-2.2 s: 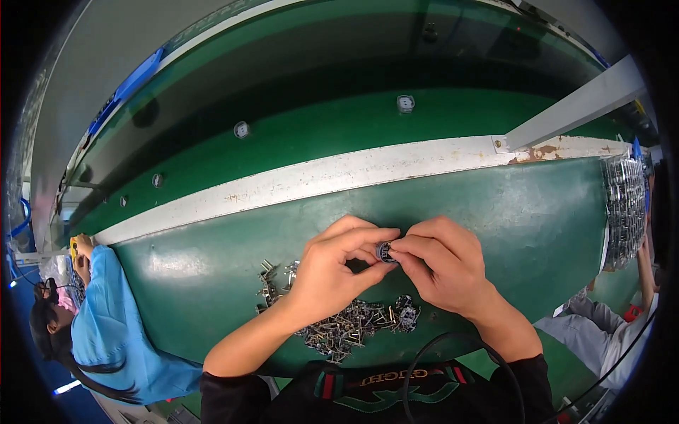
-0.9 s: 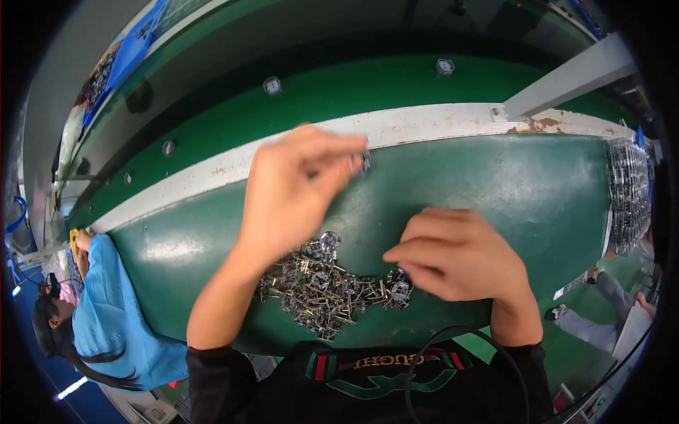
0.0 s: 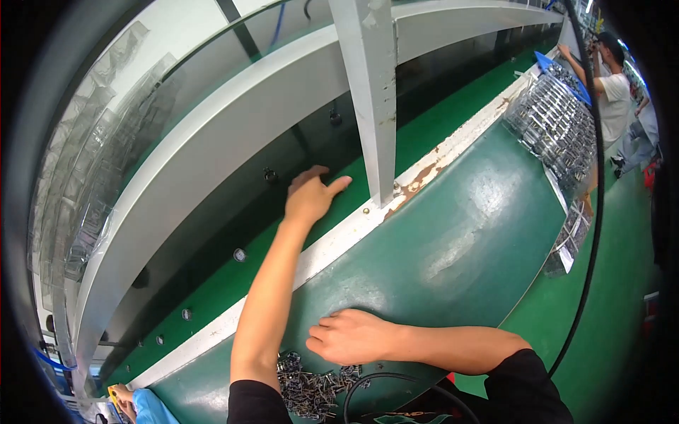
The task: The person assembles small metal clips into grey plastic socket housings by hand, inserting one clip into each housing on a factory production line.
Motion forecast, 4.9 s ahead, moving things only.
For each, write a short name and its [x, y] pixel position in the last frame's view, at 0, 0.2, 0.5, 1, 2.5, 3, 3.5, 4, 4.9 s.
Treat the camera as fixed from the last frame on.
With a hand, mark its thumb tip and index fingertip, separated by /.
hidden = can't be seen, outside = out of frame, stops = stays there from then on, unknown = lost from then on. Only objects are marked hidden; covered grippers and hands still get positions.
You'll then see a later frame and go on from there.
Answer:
grey plastic socket housing: [324, 194] [332, 187] [298, 298] [284, 343] [221, 214] stops
grey plastic socket housing: [240, 254] [240, 254] [240, 254] [240, 254] [240, 254] [318, 267] [340, 308] [341, 313] [323, 327]
small metal clip: hidden hidden [322, 294] [317, 334] hidden hidden hidden hidden hidden
small metal clip: hidden hidden hidden hidden hidden [319, 339] [315, 320] [315, 322] [310, 329]
left hand: [342, 178]/[323, 171] [336, 191]/[326, 174] [316, 301]/[315, 276] [327, 345]/[323, 315] [284, 204]/[286, 184] [300, 289]/[290, 268] [318, 334]/[310, 307] [324, 333]/[317, 308] [320, 340]/[315, 311]
right hand: [329, 346]/[329, 342] [327, 338]/[327, 334] [328, 292]/[329, 286] [328, 330]/[318, 326] [313, 359]/[313, 355] [331, 336]/[303, 333] [320, 319]/[319, 312] [327, 320]/[320, 316] [325, 325]/[311, 320]

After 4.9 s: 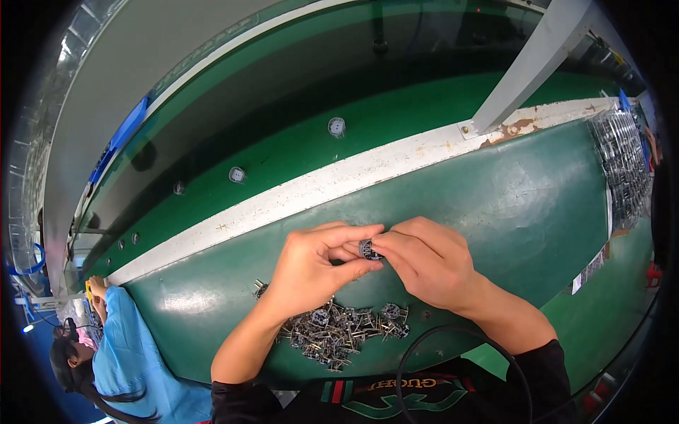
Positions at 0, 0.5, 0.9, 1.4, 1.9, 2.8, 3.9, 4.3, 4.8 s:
grey plastic socket housing: [368, 249] [370, 255] [346, 221] [307, 73] [390, 38] stops
grey plastic socket housing: [336, 127] [336, 127] [336, 127] [336, 127] [336, 127] [331, 246] [329, 233] [334, 53] [371, 39]
grey plastic socket housing: [237, 174] [237, 174] [237, 174] [237, 174] [237, 174] [237, 174] [237, 174] [237, 174] [414, 109]
small metal clip: [372, 249] [373, 255] [348, 221] hidden hidden hidden hidden hidden hidden
small metal clip: hidden hidden hidden hidden [347, 251] [368, 250] [327, 232] hidden hidden
left hand: [372, 267]/[378, 227] [375, 273]/[382, 233] [335, 224]/[343, 200] [310, 64]/[305, 61] [397, 97]/[407, 81] [340, 263]/[330, 228] [315, 236]/[322, 218] [326, 53]/[321, 54] [396, 122]/[413, 107]
right hand: [390, 249]/[383, 238] [386, 252]/[385, 243] [377, 251]/[362, 229] [343, 304]/[321, 295] [364, 280]/[347, 266] [374, 251]/[371, 240] [360, 276]/[331, 239] [354, 321]/[359, 310] [356, 290]/[365, 274]

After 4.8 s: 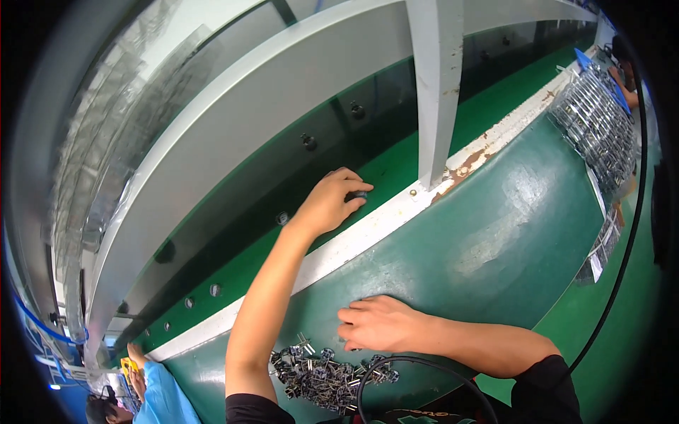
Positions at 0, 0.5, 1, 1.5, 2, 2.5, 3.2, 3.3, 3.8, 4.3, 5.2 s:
grey plastic socket housing: [359, 196] [318, 296] [366, 323] [356, 330] [329, 326] [302, 170] [315, 147] stops
grey plastic socket housing: [282, 219] [282, 219] [282, 219] [282, 219] [282, 219] [282, 219] [359, 187] [329, 230] [296, 333] [312, 333] [297, 158]
small metal clip: hidden [354, 319] [346, 327] [345, 332] [329, 327] hidden hidden hidden hidden hidden hidden
left hand: [359, 203]/[370, 185] [320, 312]/[311, 284] [359, 337]/[348, 313] [360, 340]/[355, 314] [319, 324]/[325, 309] [301, 169]/[300, 165] [352, 196]/[347, 183] [330, 238]/[324, 221] [343, 341]/[331, 316] [354, 344]/[342, 321] [297, 160]/[294, 155]
right hand: [352, 347]/[357, 334] [356, 321]/[347, 316] [358, 322]/[343, 319] [365, 334]/[341, 320] [347, 344]/[326, 336] [368, 377]/[366, 363] [342, 332]/[344, 331] [341, 333]/[342, 329] [345, 329]/[336, 322] [355, 332]/[343, 326] [333, 369]/[330, 360]

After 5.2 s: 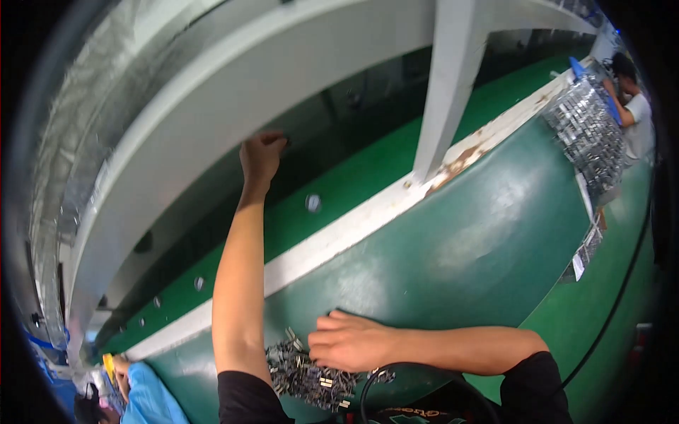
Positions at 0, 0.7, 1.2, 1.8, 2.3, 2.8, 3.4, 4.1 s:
grey plastic socket housing: [286, 140] [304, 131] stops
grey plastic socket housing: [313, 202] [313, 202] [344, 295] [347, 323] [262, 222] [295, 145] stops
grey plastic socket housing: [206, 274] [206, 274] [206, 274] [206, 274] [206, 274] [206, 274] [300, 242] [296, 339]
small metal clip: hidden [336, 309] [345, 306] [341, 324] [267, 220] hidden hidden hidden
left hand: [285, 142]/[282, 137] [339, 193]/[321, 178] [330, 313]/[323, 281] [347, 336]/[345, 304] [263, 219]/[263, 207] [275, 155]/[264, 141] [301, 250]/[303, 234] [317, 348]/[305, 320]
right hand: [323, 366]/[320, 356] [336, 307]/[337, 300] [351, 302]/[347, 294] [348, 320]/[338, 315] [333, 348]/[314, 340] [375, 348]/[378, 337] [355, 331]/[351, 327] [345, 311]/[331, 301]

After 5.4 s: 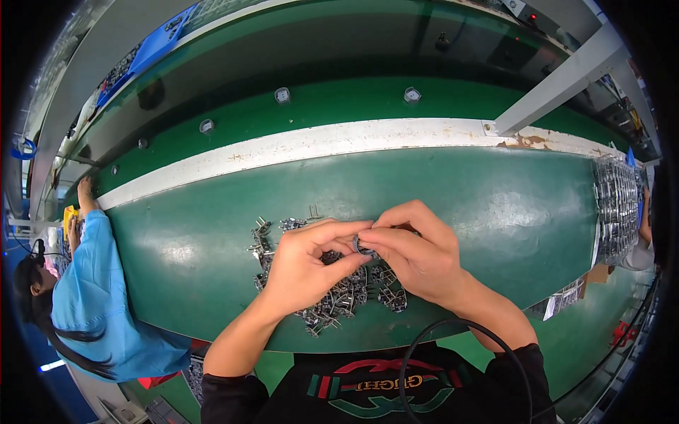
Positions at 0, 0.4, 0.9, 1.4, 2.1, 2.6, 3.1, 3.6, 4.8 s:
grey plastic socket housing: [364, 246] [346, 217] [335, 47] [387, 33] stops
grey plastic socket housing: [412, 95] [412, 95] [412, 95] [437, 104] [368, 240] [362, 234] [355, 234] [355, 232] hidden
small metal clip: [366, 246] [347, 219] hidden hidden hidden hidden hidden hidden hidden
small metal clip: hidden hidden hidden [427, 175] [369, 237] [366, 235] [363, 239] [359, 240] hidden
left hand: [364, 261]/[370, 222] [336, 225]/[342, 201] [341, 42]/[334, 34] [442, 112]/[439, 95] [380, 258]/[384, 220] [372, 256]/[376, 215] [369, 257]/[372, 217] [366, 263]/[373, 221] [366, 46]/[355, 33]
right hand: [372, 245]/[369, 233] [378, 238]/[369, 218] [373, 243]/[358, 234] [425, 170]/[423, 155] [375, 243]/[375, 226] [388, 246]/[377, 226] [385, 247]/[373, 226] [381, 253]/[372, 230] [348, 229]/[352, 226]

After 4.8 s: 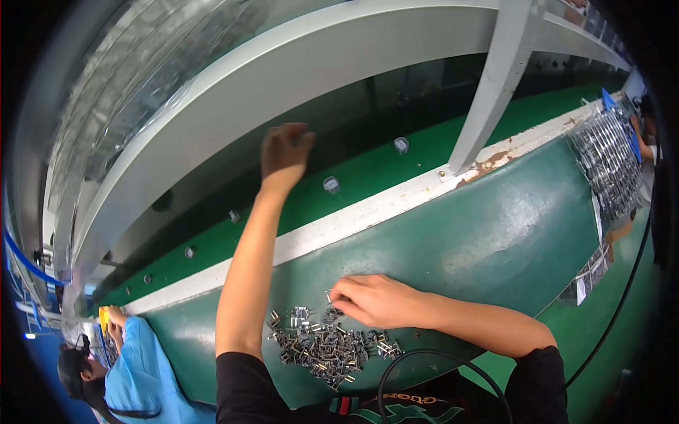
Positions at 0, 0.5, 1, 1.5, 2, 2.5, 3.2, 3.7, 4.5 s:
grey plastic socket housing: [401, 144] [378, 163] [352, 309] [360, 319] [335, 312] [281, 140] [315, 127] stops
grey plastic socket housing: [331, 184] [331, 184] [331, 184] [331, 184] [331, 184] [331, 184] [413, 146] [366, 289] [253, 173]
small metal clip: [332, 307] [369, 275] [362, 273] [349, 317] [340, 311] hidden hidden hidden hidden
small metal clip: hidden hidden hidden [358, 266] [358, 266] hidden hidden [372, 288] hidden
left hand: [314, 139]/[303, 128] [387, 176]/[386, 158] [345, 321]/[338, 297] [360, 330]/[351, 304] [331, 313]/[335, 293] [284, 136]/[282, 130] [408, 164]/[404, 145] [376, 306]/[376, 272] [254, 174]/[252, 167]
right hand: [337, 306]/[342, 302] [379, 273]/[365, 268] [373, 288]/[365, 280] [362, 318]/[347, 311] [368, 295]/[358, 276] [371, 278]/[374, 274] [400, 261]/[395, 253] [381, 288]/[375, 278] [352, 286]/[354, 276]

